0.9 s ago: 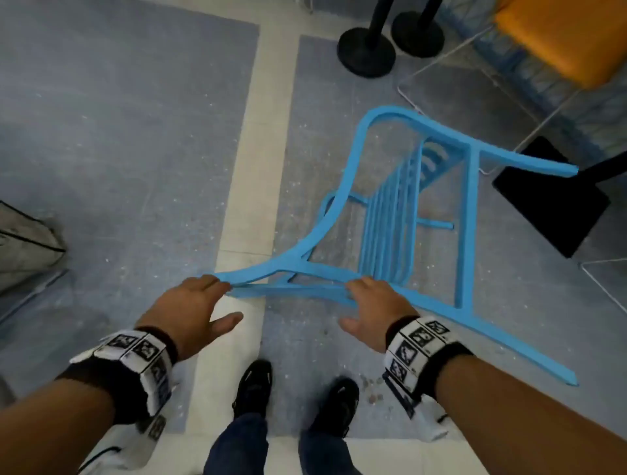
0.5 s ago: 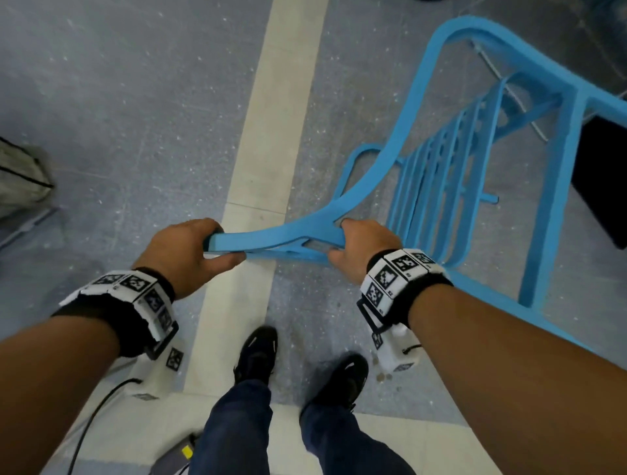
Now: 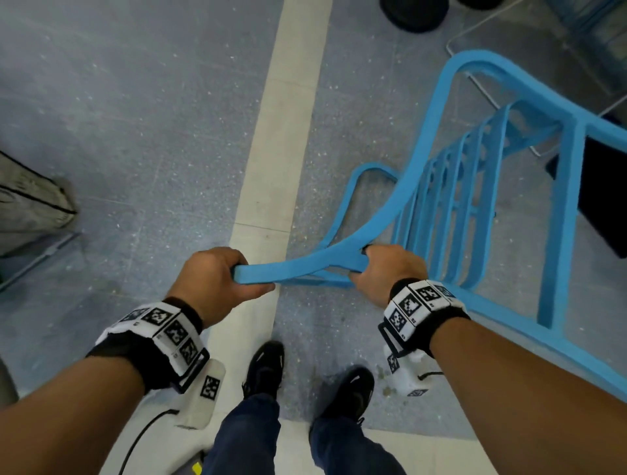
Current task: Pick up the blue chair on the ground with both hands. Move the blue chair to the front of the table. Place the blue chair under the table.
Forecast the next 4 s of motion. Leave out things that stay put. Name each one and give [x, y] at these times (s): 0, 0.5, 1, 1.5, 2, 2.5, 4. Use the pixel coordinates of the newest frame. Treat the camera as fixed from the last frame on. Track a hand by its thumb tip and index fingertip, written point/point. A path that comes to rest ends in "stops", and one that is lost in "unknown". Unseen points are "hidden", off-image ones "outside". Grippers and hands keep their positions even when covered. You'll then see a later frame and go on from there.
blue plastic armchair: [451, 206] outside outside outside outside outside outside
left hand: [271, 289]/[243, 281] outside unknown
right hand: [348, 268]/[360, 266] [582, 346]/outside outside unknown

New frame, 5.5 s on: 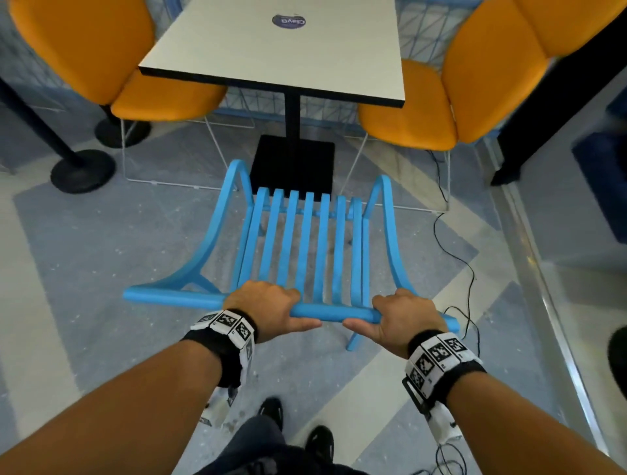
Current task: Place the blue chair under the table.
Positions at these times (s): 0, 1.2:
blue plastic armchair: [304, 252] [278, 145]
left hand: [320, 324]/[288, 310] [259, 186]/[237, 190]
right hand: [347, 325]/[380, 319] [307, 190]/[326, 193]

